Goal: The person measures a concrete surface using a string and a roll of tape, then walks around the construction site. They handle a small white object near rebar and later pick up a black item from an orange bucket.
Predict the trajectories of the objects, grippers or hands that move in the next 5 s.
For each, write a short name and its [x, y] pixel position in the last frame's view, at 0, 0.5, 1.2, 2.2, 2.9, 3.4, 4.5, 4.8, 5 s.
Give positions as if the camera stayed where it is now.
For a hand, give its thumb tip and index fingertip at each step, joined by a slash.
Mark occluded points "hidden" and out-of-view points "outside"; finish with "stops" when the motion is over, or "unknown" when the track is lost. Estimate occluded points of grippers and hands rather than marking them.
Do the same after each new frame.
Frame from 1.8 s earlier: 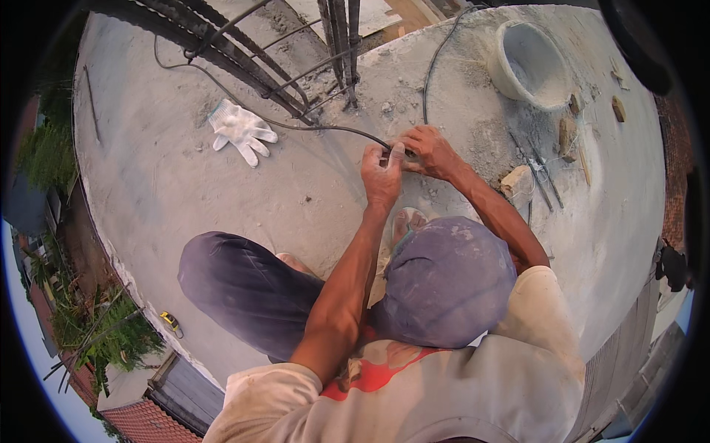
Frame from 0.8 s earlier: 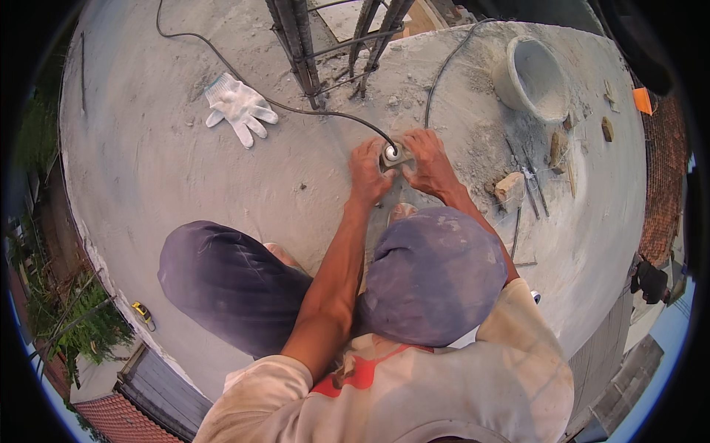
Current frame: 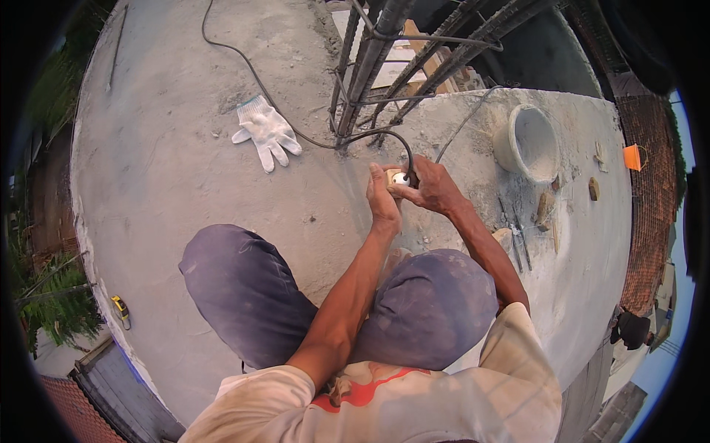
cream power socket strip: [395, 179] [392, 178] [404, 169] [402, 172] [402, 181] [396, 189] [406, 181] [420, 76] [365, 66]
white plug with black cable: [401, 178] [399, 179] [413, 171] [409, 171] [408, 180] [418, 174] [317, 128] [303, 69] [330, 71]
left hand: [371, 164]/[396, 166] [372, 163]/[396, 163] [382, 153]/[404, 158] [375, 158]/[400, 163] [379, 162]/[401, 168] [368, 173]/[388, 178] [251, 115]/[235, 104] [249, 71]/[249, 62] [271, 46]/[281, 35]
right hand: [394, 189]/[412, 172] [394, 192]/[405, 171] [406, 183]/[422, 166] [407, 180]/[419, 168] [408, 189]/[411, 171] [417, 183]/[428, 165] [412, 200]/[411, 171] [417, 87]/[427, 70] [371, 84]/[370, 65]

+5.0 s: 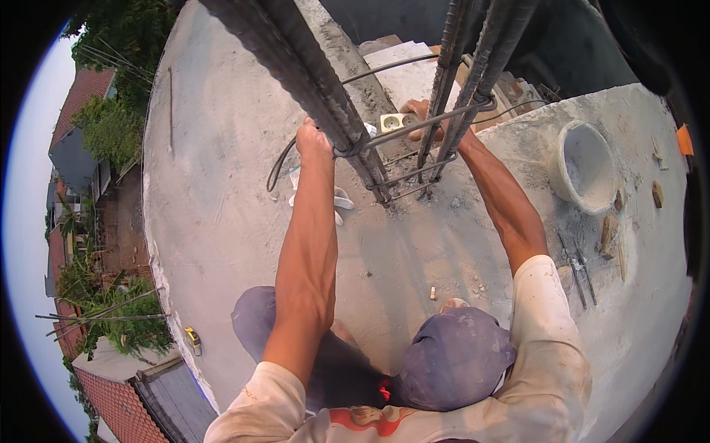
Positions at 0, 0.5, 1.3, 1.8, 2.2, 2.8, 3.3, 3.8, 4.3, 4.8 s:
cream power socket strip: [398, 123] [384, 148] [388, 152] stops
white plug with black cable: [369, 131] [363, 145] [372, 150] [372, 158] stops
left hand: [308, 115]/[315, 103] [333, 120]/[330, 114] [370, 141]/[367, 137] [374, 155]/[376, 144] [375, 146]/[373, 139] [371, 152]/[372, 142] [372, 149]/[372, 143] [370, 146]/[372, 143] [371, 154]/[374, 147] [372, 161]/[374, 148]
right hand: [410, 138]/[407, 116] [384, 158]/[376, 133] [442, 175]/[443, 164] [447, 207]/[451, 194] stops

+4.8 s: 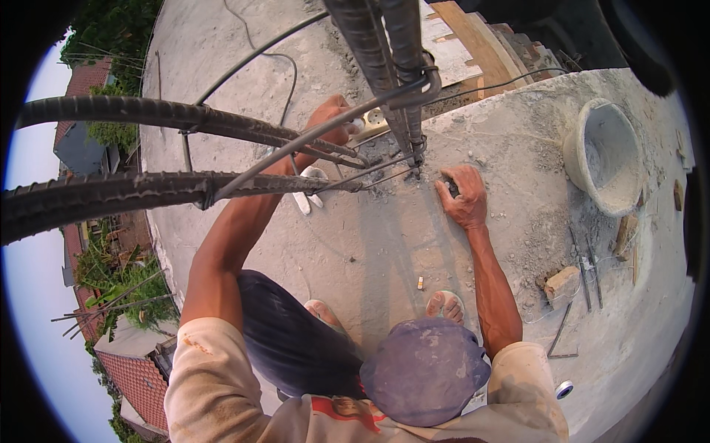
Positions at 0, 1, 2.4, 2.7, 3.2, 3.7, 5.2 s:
grey cement-covered bucket: [603, 155] [603, 155] [603, 155] [603, 155] [627, 257] [581, 404] [514, 439]
left hand: [353, 132]/[356, 116] [350, 127]/[354, 114] [342, 138]/[341, 131] [321, 142]/[326, 141] [290, 217]/[287, 219] [263, 133]/[264, 123] [361, 265]/[371, 239]
right hand: [443, 184]/[447, 172] [441, 183]/[445, 171] [451, 199]/[462, 179] [594, 170]/[568, 166] [615, 281]/[609, 270] [563, 408]/[564, 398] [534, 252]/[530, 245]

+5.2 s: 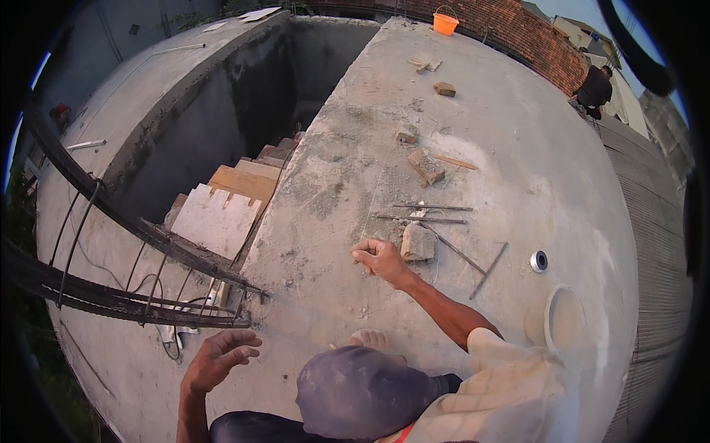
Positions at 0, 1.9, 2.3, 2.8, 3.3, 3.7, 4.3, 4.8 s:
black and white spool: [539, 261] [444, 283] [364, 332] [316, 354] [300, 373] stops
thin white string: [365, 227] [281, 245] [263, 297] [215, 377] [236, 400] [234, 420] hidden hidden
left hand: [248, 348]/[251, 337] [248, 340]/[254, 343] [232, 390]/[238, 391] [201, 428]/[207, 428] outside outside outside outside
right hand: [356, 254]/[354, 254] [441, 281]/[445, 268] [356, 321]/[352, 316] [315, 364]/[301, 351] [317, 375]/[293, 377] [331, 338]/[331, 328] [596, 431]/[594, 417] unknown

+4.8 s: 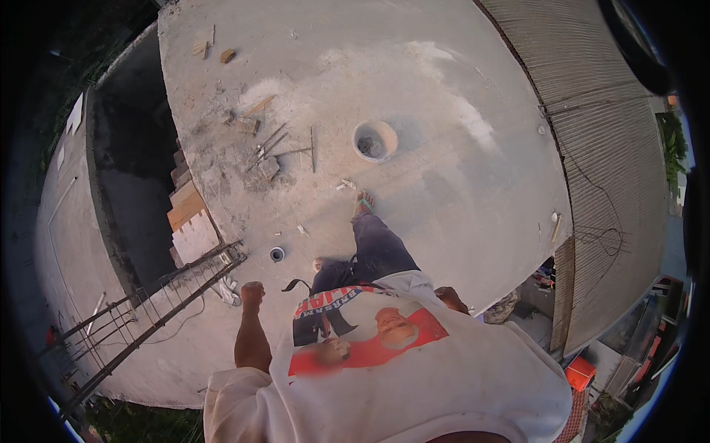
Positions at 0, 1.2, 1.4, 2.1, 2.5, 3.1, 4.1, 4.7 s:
left hand: [260, 286]/[264, 288] [227, 99]/[227, 103] [216, 49]/[217, 54] [239, 26]/[240, 27] [230, 5]/[230, 7] outside outside outside
right hand: [431, 298]/[432, 298] [353, 92]/[356, 90] [338, 37]/[336, 38] outside outside outside outside outside

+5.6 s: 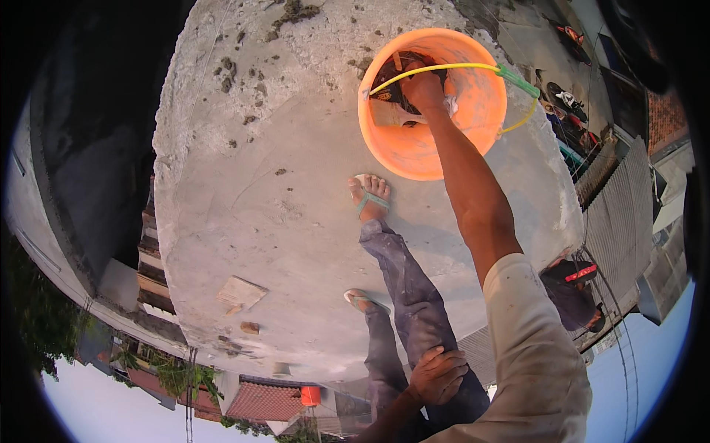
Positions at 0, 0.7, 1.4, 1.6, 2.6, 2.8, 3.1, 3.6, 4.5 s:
left hand: [458, 377]/[465, 368] [455, 346]/[451, 333] [348, 422]/[344, 417] [343, 408]/[344, 405] [346, 396]/[346, 395] [317, 404]/[316, 404] [283, 414]/[285, 412] [282, 408]/[283, 407] [252, 411]/[251, 409]
right hand: [400, 76]/[408, 73] [460, 265]/[464, 225] [334, 421]/[332, 412] [314, 396]/[313, 386] [244, 407]/[242, 403] [250, 395]/[249, 390] [251, 390]/[251, 386] [221, 400]/[219, 397] [217, 390]/[217, 389]

